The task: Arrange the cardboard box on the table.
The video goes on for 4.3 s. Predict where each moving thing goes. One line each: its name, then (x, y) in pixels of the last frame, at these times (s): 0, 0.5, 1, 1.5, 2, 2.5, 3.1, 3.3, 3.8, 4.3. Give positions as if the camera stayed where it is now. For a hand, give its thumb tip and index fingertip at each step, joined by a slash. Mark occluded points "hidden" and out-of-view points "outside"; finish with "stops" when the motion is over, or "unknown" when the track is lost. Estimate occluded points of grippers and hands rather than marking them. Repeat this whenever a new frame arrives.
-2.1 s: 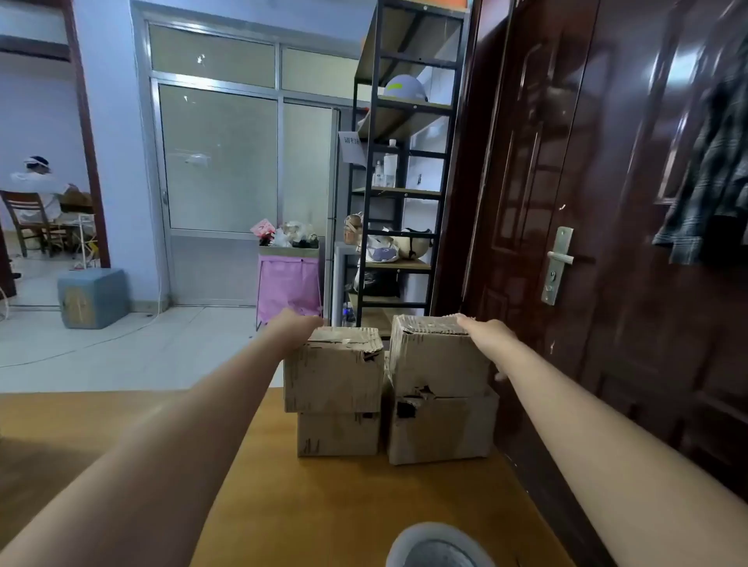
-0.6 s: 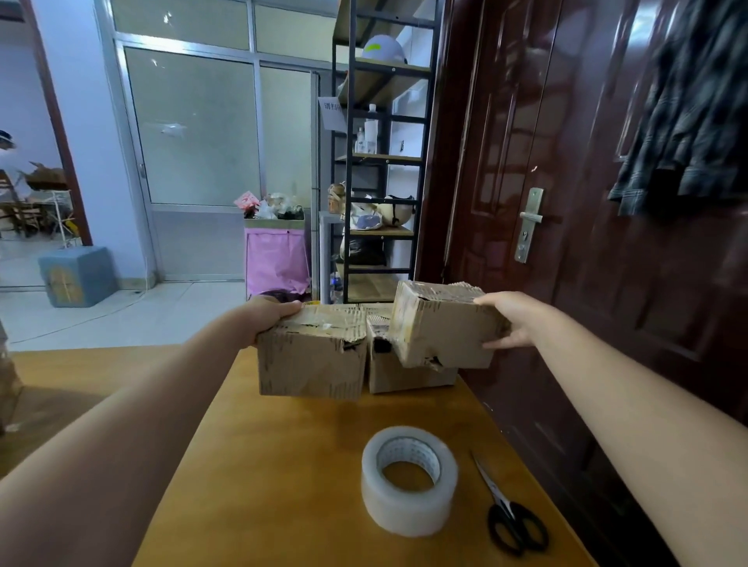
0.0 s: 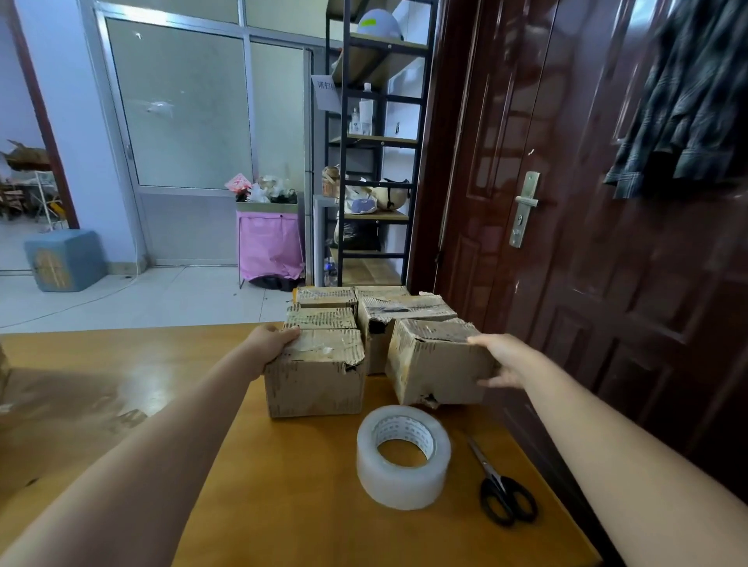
cardboard box with torn edge: (439, 362) (427, 372) (432, 371) (429, 370) (429, 372) (432, 370) (426, 371) (427, 379) (419, 386) (417, 385)
left hand: (301, 328)/(291, 345) (288, 313)/(267, 315) (426, 352)/(415, 330) (416, 363)/(413, 341) (422, 400)/(406, 342) (404, 423)/(389, 396) (409, 425)/(404, 420) (418, 376)/(408, 356) (399, 390)/(415, 370) (440, 380)/(433, 367)
right hand: (465, 344)/(467, 348) (447, 352)/(456, 359) (450, 345)/(469, 354) (451, 350)/(460, 359) (455, 349)/(463, 359) (463, 357)/(462, 376) (459, 366)/(460, 364) (455, 383)/(454, 379) (456, 392)/(464, 373) (466, 391)/(466, 374)

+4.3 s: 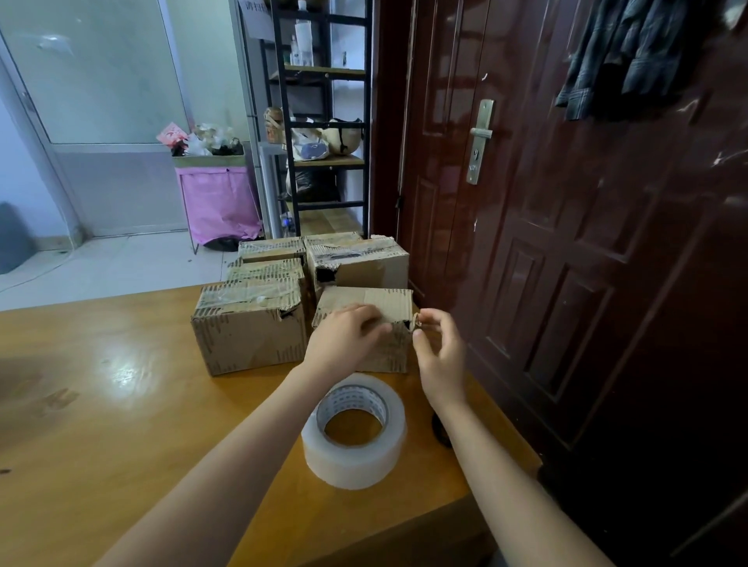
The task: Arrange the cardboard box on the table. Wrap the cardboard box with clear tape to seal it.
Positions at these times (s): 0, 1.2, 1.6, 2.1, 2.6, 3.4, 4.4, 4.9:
roll of clear tape: (354, 430) (354, 430) (354, 430) (354, 430) (354, 430) (354, 430) (354, 430) (413, 449)
black-handled scissors: (439, 429) (439, 429) (438, 403) (470, 317) (358, 232) (362, 254) stops
left hand: (390, 321)/(384, 309) (391, 326)/(393, 323) (392, 323)/(392, 313) (391, 326)/(386, 321) (391, 326)/(386, 319) (361, 290)/(371, 285) (382, 330)/(368, 303) (382, 333)/(357, 298)
right hand: (416, 329)/(416, 312) (414, 326)/(408, 310) (409, 430)/(438, 385) (457, 334)/(469, 307) (354, 248)/(357, 243) (373, 376)/(373, 367) (401, 420)/(407, 366) (423, 408)/(411, 388)

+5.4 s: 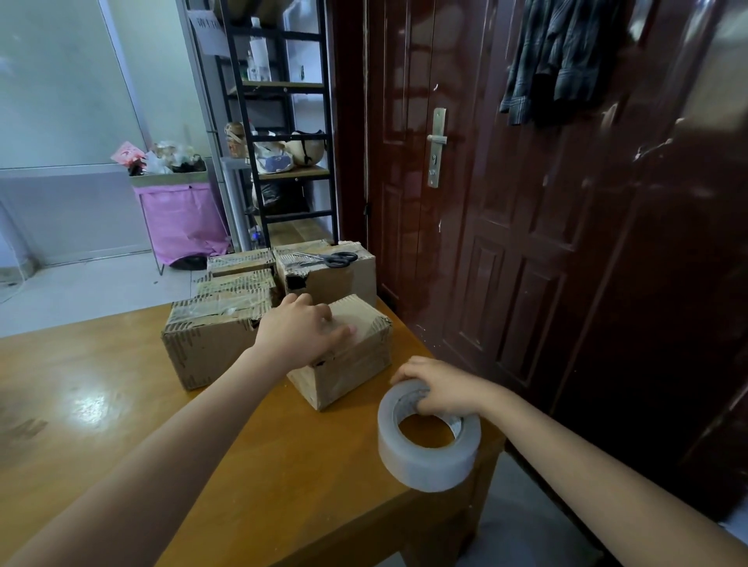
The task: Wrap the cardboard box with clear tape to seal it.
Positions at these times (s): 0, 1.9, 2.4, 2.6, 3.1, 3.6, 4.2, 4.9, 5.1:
cardboard box with torn edge: (341, 353) (346, 385) (346, 385) (346, 385) (346, 385) (346, 385) (322, 368) (355, 390) (355, 390)
roll of clear tape: (429, 434) (467, 356) (455, 359) (438, 364) (434, 331) (392, 302) (387, 323) (425, 303) (429, 286)
left hand: (353, 323)/(329, 312) (374, 289)/(395, 333) (390, 305)/(393, 328) (373, 282)/(377, 301) (388, 232)/(391, 253) (318, 246)/(329, 259) (318, 293)/(313, 315) (334, 291)/(350, 310) (339, 285)/(351, 302)

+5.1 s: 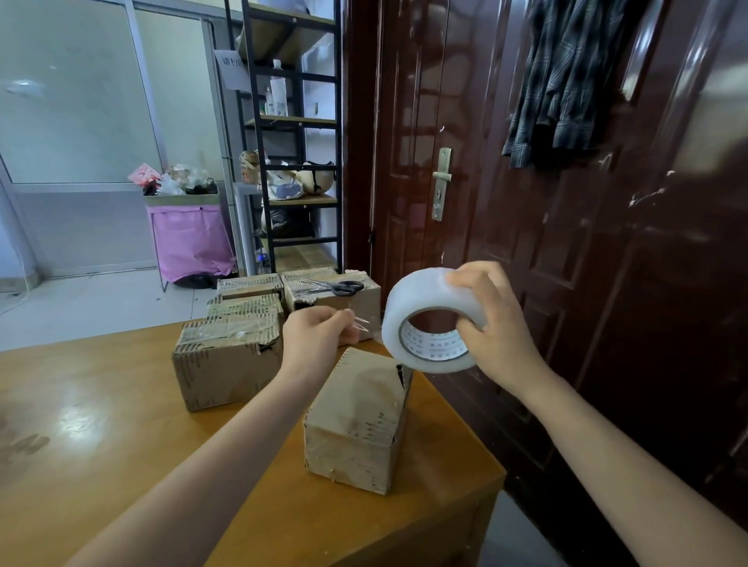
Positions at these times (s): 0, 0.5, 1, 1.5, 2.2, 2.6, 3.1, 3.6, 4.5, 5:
cardboard box with torn edge: (358, 419) (358, 419) (358, 419) (358, 419) (358, 419) (356, 421) (371, 417) (351, 404) (357, 395) (352, 390)
roll of clear tape: (434, 320) (483, 368) (477, 392) (460, 395) (450, 396) (448, 395) (430, 334) (370, 318) (492, 425) (472, 428)
left hand: (347, 314)/(357, 332) (316, 321)/(326, 337) (310, 329)/(323, 338) (296, 336)/(313, 342) (336, 381)/(336, 399) (313, 350)/(312, 357) (384, 376)/(374, 361) (381, 387)/(350, 335) (373, 372)/(347, 334) (352, 343)/(339, 349)
right hand: (464, 321)/(443, 279) (508, 353)/(454, 319) (503, 393)/(458, 358) (482, 399)/(433, 366) (453, 368)/(407, 351) (455, 378)/(407, 358) (411, 294)/(377, 281) (364, 290)/(357, 267) (493, 409)/(435, 361) (463, 414)/(409, 374)

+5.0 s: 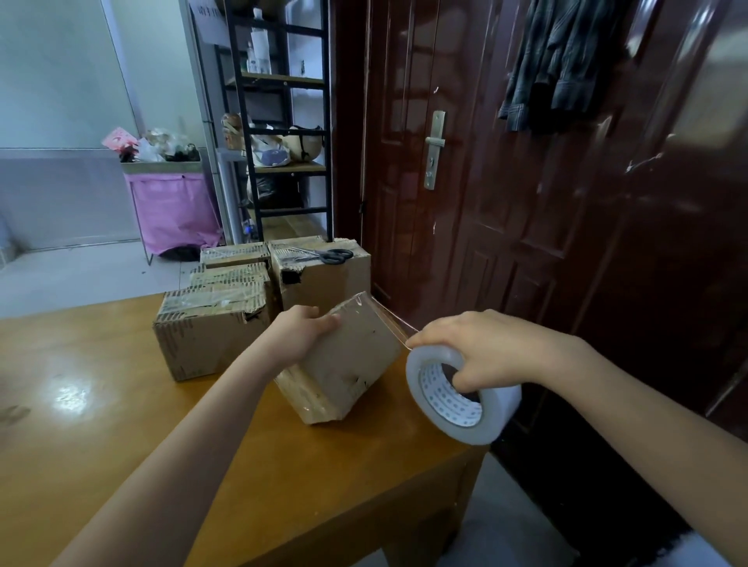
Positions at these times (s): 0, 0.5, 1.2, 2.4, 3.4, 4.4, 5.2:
cardboard box with torn edge: (342, 359) (326, 373) (340, 369) (331, 357) (330, 374) (340, 365) (340, 370)
roll of clear tape: (462, 393) (418, 383) (412, 311) (399, 341) (421, 388) (372, 287) (346, 281)
left hand: (342, 311)/(328, 317) (310, 328)/(314, 315) (362, 333)/(358, 325) (353, 338)/(318, 295) (332, 323)/(339, 307) (340, 320)/(330, 312) (356, 341)/(324, 296)
right hand: (453, 380)/(400, 340) (413, 369)/(364, 341) (387, 283)/(355, 245) (412, 339)/(371, 278) (416, 375)/(364, 342) (338, 236)/(343, 250) (354, 298)/(349, 242)

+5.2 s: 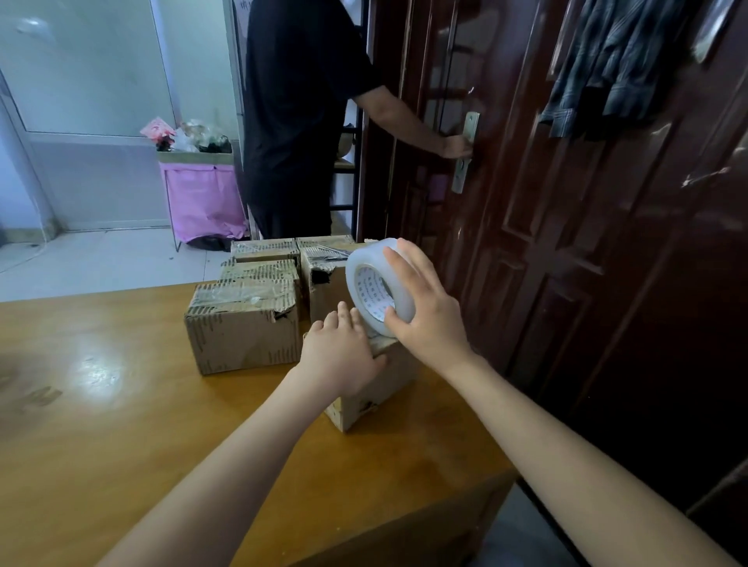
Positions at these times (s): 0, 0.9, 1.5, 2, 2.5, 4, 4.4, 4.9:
cardboard box with torn edge: (365, 376) (372, 365) (358, 364) (350, 369) (348, 373) (354, 366) (346, 368) (347, 369)
roll of clear tape: (381, 288) (503, 446) (465, 392) (434, 350) (422, 339) (453, 395) (431, 392) (428, 369)
left hand: (386, 350)/(355, 300) (392, 347)/(354, 297) (369, 327)/(358, 346) (375, 327)/(382, 301) (380, 371)/(366, 298) (361, 328)/(388, 310) (397, 375)/(362, 300) (378, 358)/(355, 332)
right hand: (388, 305)/(387, 247) (493, 433)/(437, 383) (459, 383)/(404, 337) (411, 315)/(402, 284) (435, 349)/(423, 287) (445, 377)/(393, 345) (428, 374)/(387, 321) (436, 360)/(429, 318)

